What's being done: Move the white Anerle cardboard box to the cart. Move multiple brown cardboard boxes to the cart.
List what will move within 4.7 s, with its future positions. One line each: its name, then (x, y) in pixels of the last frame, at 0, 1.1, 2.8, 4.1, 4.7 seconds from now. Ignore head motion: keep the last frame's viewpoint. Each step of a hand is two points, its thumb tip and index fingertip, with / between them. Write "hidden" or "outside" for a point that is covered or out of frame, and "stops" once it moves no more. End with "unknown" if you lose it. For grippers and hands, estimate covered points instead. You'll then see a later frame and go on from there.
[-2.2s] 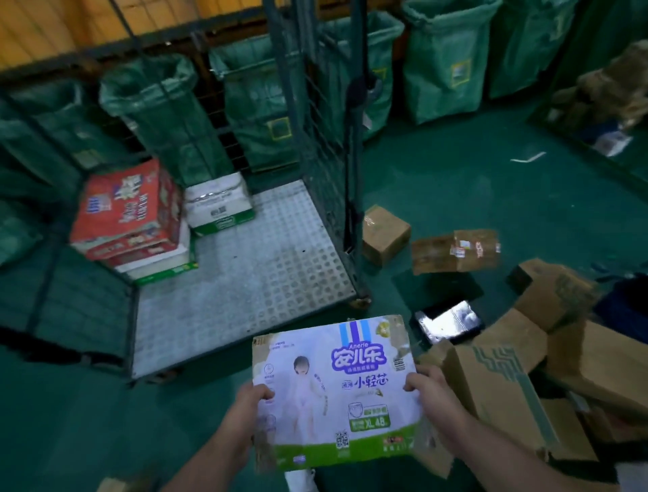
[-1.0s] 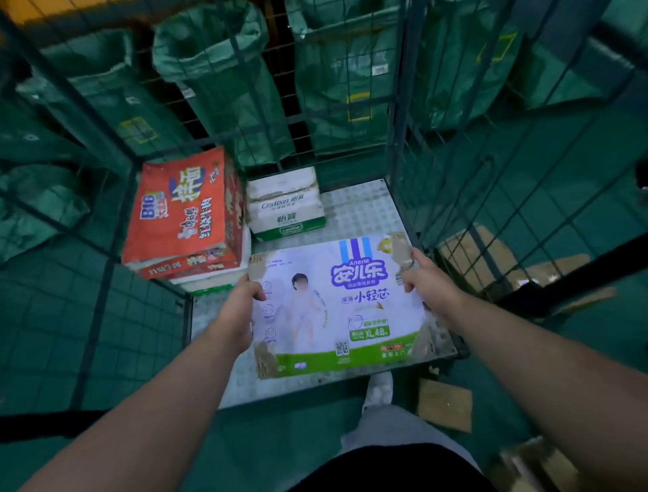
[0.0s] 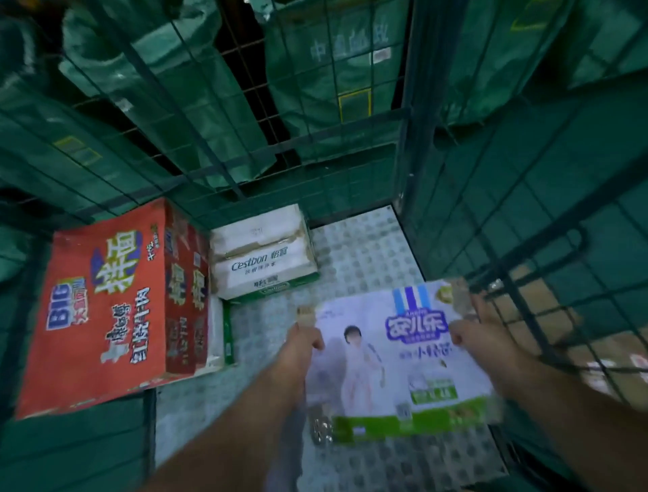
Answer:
white Anerle diaper box: (397, 360) (368, 251) (354, 224) stops
left hand: (325, 343)/(319, 343) (323, 278)/(321, 284) outside unknown
right hand: (450, 334)/(452, 301) (385, 257)/(403, 269) outside unknown

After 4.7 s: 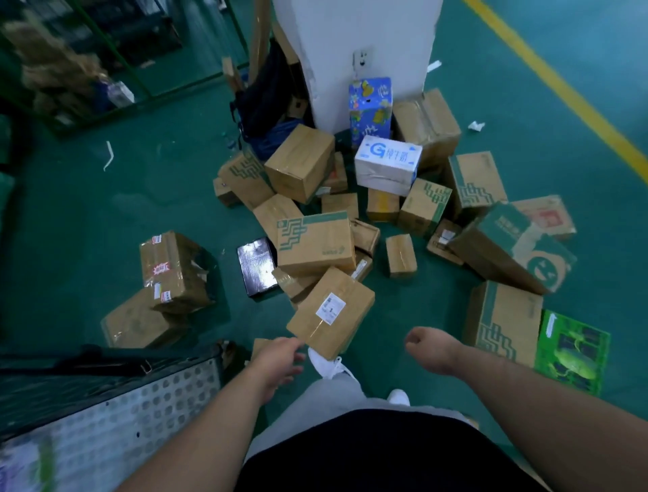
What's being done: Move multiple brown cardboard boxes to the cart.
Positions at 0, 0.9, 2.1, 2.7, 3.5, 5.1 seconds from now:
brown box with white shipping label: (331, 311) (331, 311) (337, 307) (324, 326) outside outside
left hand: (302, 342)/(306, 347) (293, 334)/(293, 334) (317, 322)/(313, 322) (300, 368)/(289, 366) outside outside
right hand: (407, 343)/(406, 344) (360, 299)/(361, 300) (355, 285)/(356, 284) (336, 270)/(334, 268) outside outside

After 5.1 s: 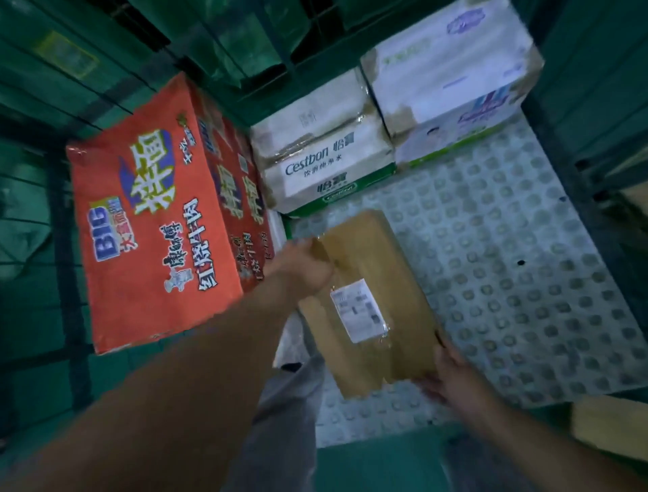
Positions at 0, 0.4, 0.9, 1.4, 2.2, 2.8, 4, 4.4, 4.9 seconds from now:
brown box with white shipping label: (367, 302) (320, 251) (317, 242) stops
left hand: (345, 264)/(322, 247) (305, 230)/(298, 220) (356, 291)/(349, 288) outside outside unknown
right hand: (437, 346)/(435, 329) (366, 277)/(365, 270) (377, 292)/(390, 282) (514, 462)/(518, 480) outside unknown

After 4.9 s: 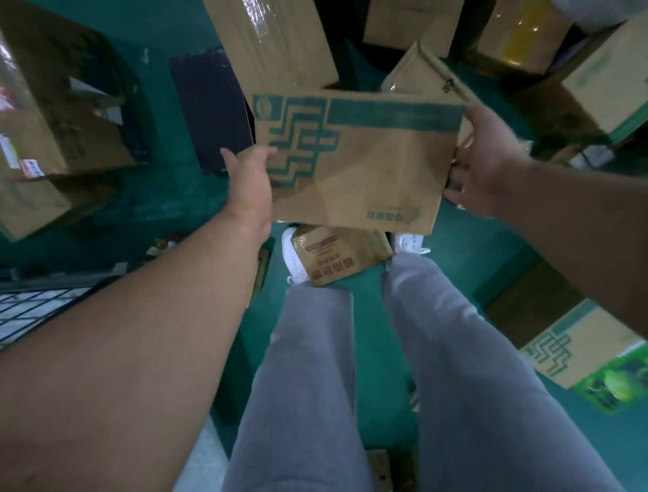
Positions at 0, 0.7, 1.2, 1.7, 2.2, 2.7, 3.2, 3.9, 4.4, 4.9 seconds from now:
brown postal box with red-and-white tape: (356, 162) (375, 310) outside outside outside outside outside (17, 421) (24, 425) (24, 425)
left hand: (284, 150)/(242, 151) outside/(194, 490) outside outside outside outside outside (32, 488)/(41, 473) outside outside
right hand: (455, 110)/(436, 129) (632, 263)/(594, 259) outside outside outside outside outside (2, 439)/(20, 423) outside outside

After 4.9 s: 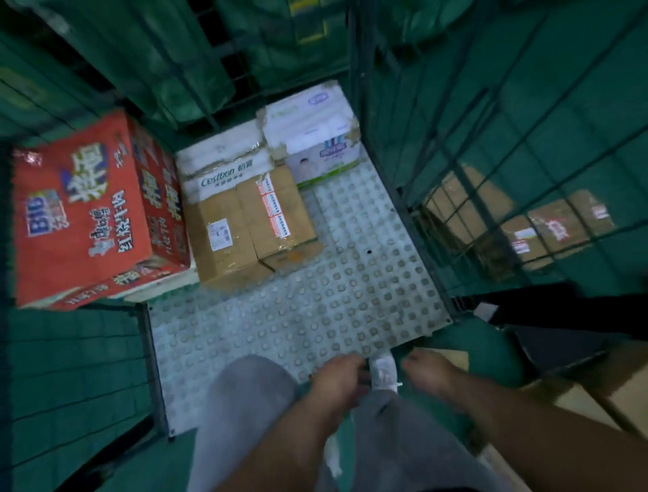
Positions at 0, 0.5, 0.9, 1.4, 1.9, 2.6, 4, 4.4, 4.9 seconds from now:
left hand: (363, 360)/(371, 369) (388, 482)/(388, 491) outside outside outside outside outside outside outside
right hand: (409, 363)/(411, 373) outside outside outside outside outside outside outside unknown

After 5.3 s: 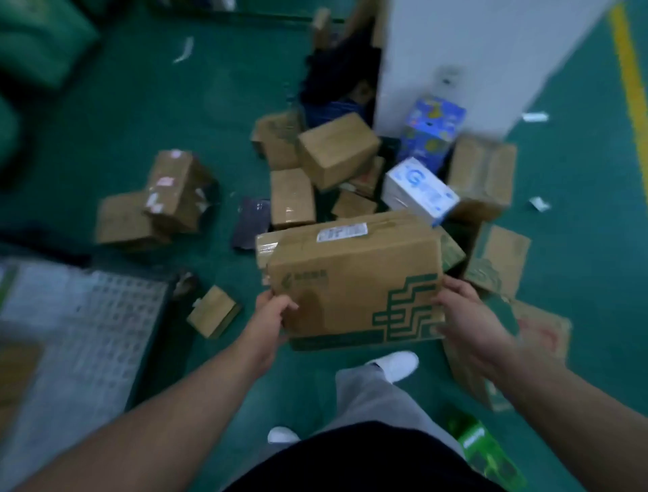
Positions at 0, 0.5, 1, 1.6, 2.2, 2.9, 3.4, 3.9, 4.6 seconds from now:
brown postal box with green print and white label: (354, 284) outside outside outside outside outside outside outside outside
left hand: (290, 308)/(289, 296) outside outside outside outside outside outside outside (19, 408)/(15, 406)
right hand: (432, 297)/(430, 278) (75, 413)/(69, 403) outside/(1, 356) outside outside outside outside/(15, 272) outside/(9, 295) outside/(6, 391)

